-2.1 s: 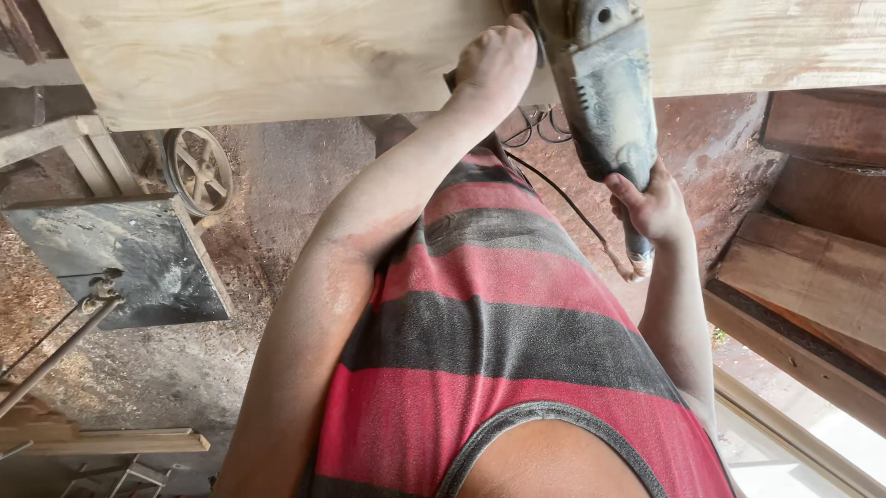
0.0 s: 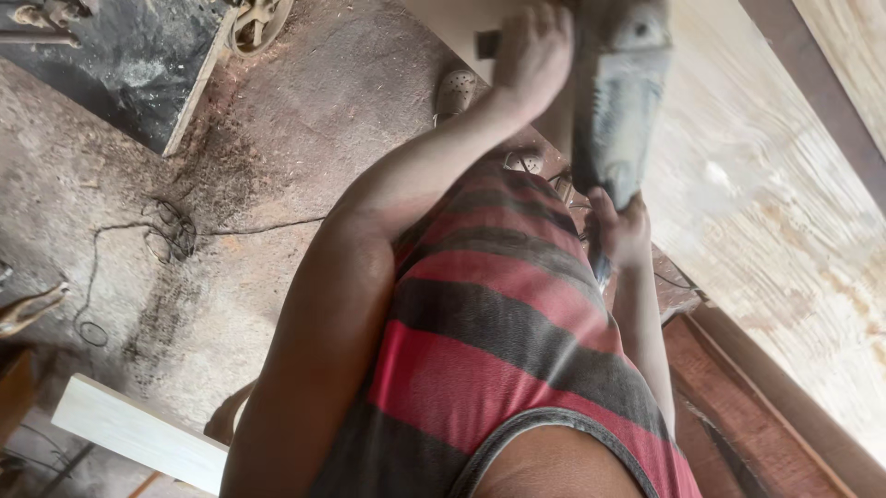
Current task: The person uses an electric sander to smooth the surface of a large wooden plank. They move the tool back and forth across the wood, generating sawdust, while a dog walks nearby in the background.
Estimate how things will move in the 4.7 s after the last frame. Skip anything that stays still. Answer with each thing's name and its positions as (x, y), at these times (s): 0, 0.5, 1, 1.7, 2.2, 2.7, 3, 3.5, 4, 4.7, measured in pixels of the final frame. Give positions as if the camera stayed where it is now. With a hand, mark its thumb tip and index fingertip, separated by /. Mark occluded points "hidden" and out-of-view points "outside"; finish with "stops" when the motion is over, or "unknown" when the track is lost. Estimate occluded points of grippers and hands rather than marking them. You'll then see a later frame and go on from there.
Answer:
dusty grey electric sander: (620, 111) (564, 10) (677, 116) (641, 93) outside (607, 34) (638, 91) (657, 121) (681, 178) (688, 210)
right hand: (596, 192)/(606, 194) (559, 88)/(578, 95) (655, 195)/(652, 203) (605, 177)/(623, 194) (536, 70)/(582, 74) (576, 135)/(602, 153) (594, 171)/(598, 189) (605, 203)/(596, 221) (620, 241)/(600, 254) (636, 276)/(623, 284)

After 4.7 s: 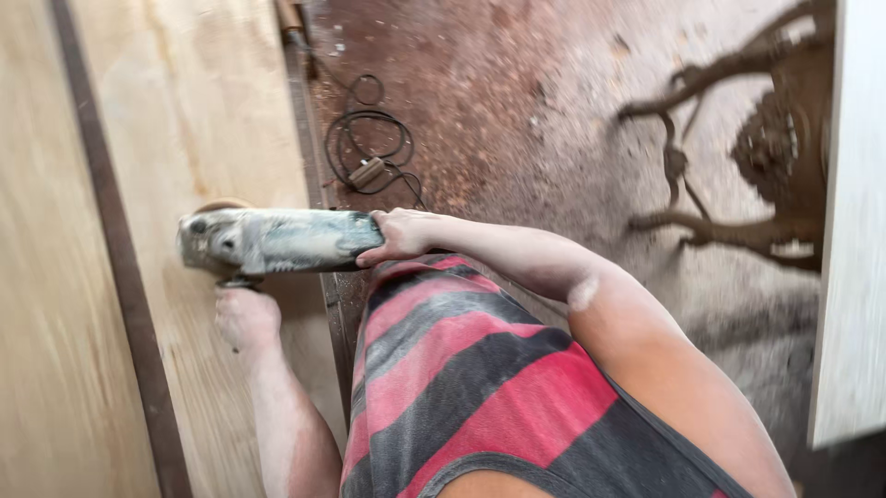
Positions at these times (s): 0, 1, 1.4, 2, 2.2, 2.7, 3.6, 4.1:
dusty grey electric sander: (284, 241) (302, 333) (269, 258) (256, 330) (282, 316) (300, 293) (284, 249) (308, 148)
left hand: (246, 299)/(224, 295) (287, 375)/(286, 382) (242, 268)/(223, 280) (249, 311)/(229, 314) (258, 314)/(236, 317) (268, 315)/(244, 316) (257, 279)/(248, 283) (263, 204)/(259, 208)
right hand: (361, 267)/(376, 223) (395, 325)/(381, 296) (362, 272)/(361, 251) (337, 361)/(348, 309) (354, 354)/(369, 302) (374, 337)/(390, 290) (367, 275)/(380, 226) (378, 164)/(375, 110)

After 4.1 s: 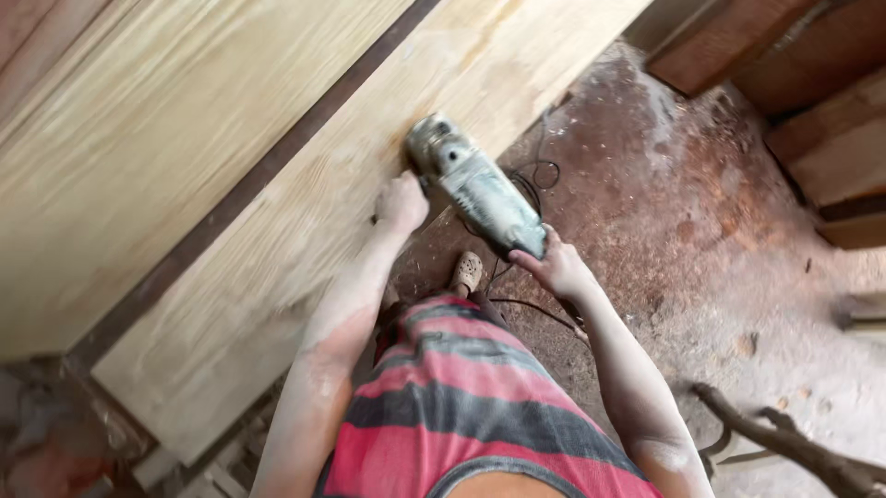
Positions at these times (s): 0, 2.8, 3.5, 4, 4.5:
dusty grey electric sander: (482, 194) (360, 202) (425, 220) (285, 325) (338, 281)
right hand: (510, 256)/(547, 221) (396, 240)/(419, 228) (458, 278)/(472, 258) (316, 354)/(330, 302) (379, 308)/(392, 271)

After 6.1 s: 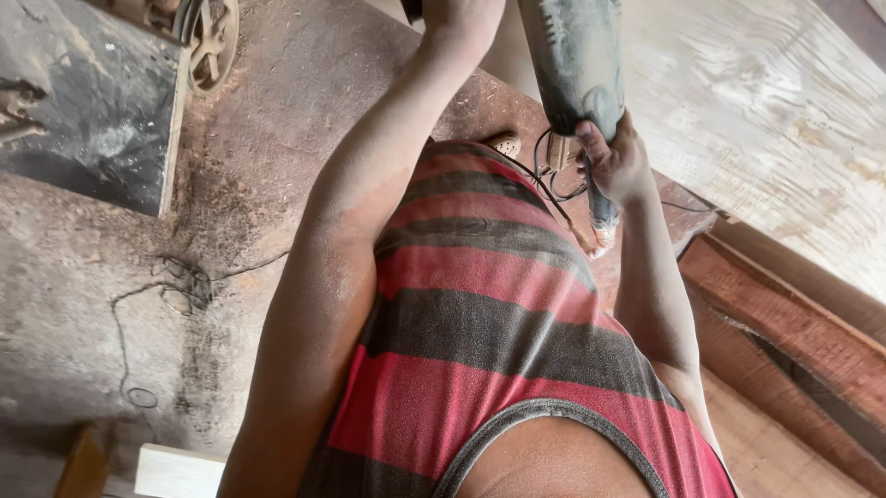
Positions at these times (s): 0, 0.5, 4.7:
dusty grey electric sander: (574, 44) (649, 114) (640, 42)
right hand: (583, 122)/(599, 101) (641, 188)/(651, 171) (621, 108)/(627, 127)

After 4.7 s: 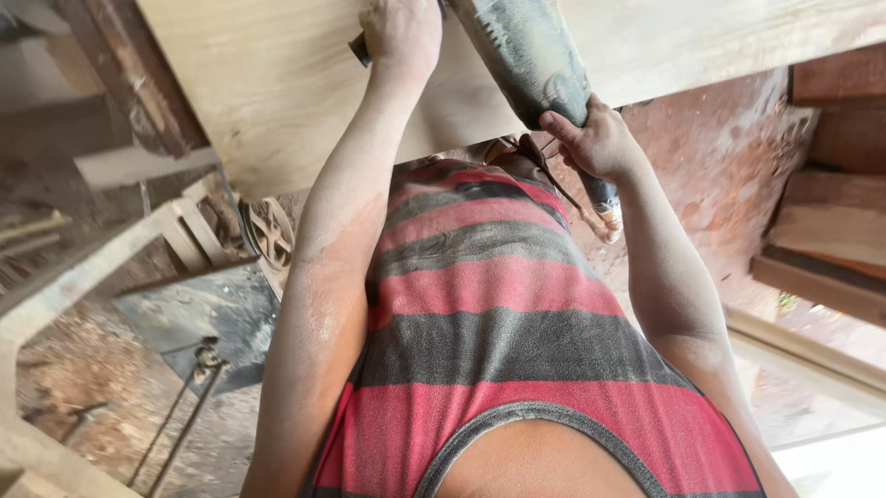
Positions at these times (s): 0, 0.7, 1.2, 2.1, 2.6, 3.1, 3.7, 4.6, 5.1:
dusty grey electric sander: (523, 44) (806, 26) (780, 88) (757, 95) outside outside (798, 98) outside outside
right hand: (541, 117)/(568, 109) (798, 88)/(801, 98) (771, 145)/(776, 151) (774, 168)/(789, 140) outside outside (856, 148)/(865, 94) outside outside

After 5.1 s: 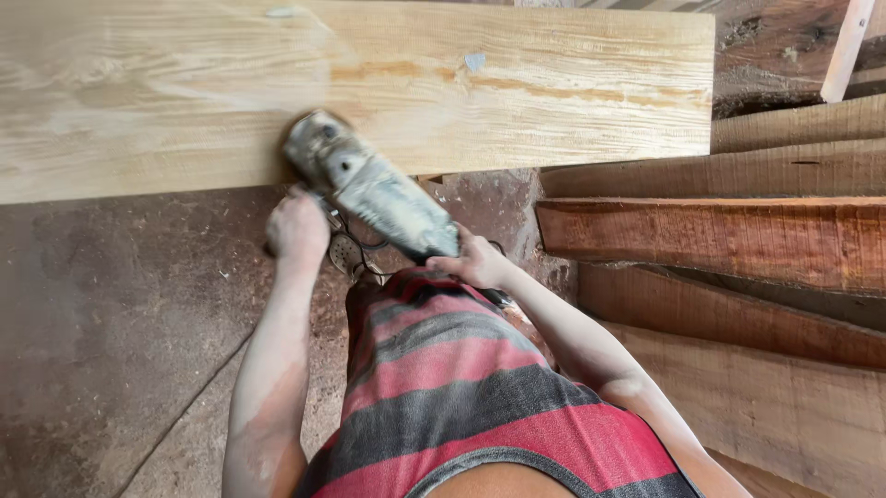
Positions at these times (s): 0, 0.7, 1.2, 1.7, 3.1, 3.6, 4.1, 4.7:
dusty grey electric sander: (381, 198) (471, 204) (482, 214) (426, 212) (356, 194) (238, 204) (380, 163) (533, 187)
left hand: (304, 199)/(296, 204) (397, 200)/(397, 201) (403, 195)/(400, 196) (346, 207)/(346, 214) (274, 193)/(271, 197) unknown
right hand: (429, 265)/(449, 223) (508, 262)/(516, 240) (505, 274)/(508, 269) (461, 269)/(470, 248) (401, 257)/(423, 261) (271, 243)/(306, 235) (412, 219)/(433, 224) (541, 248)/(542, 254)

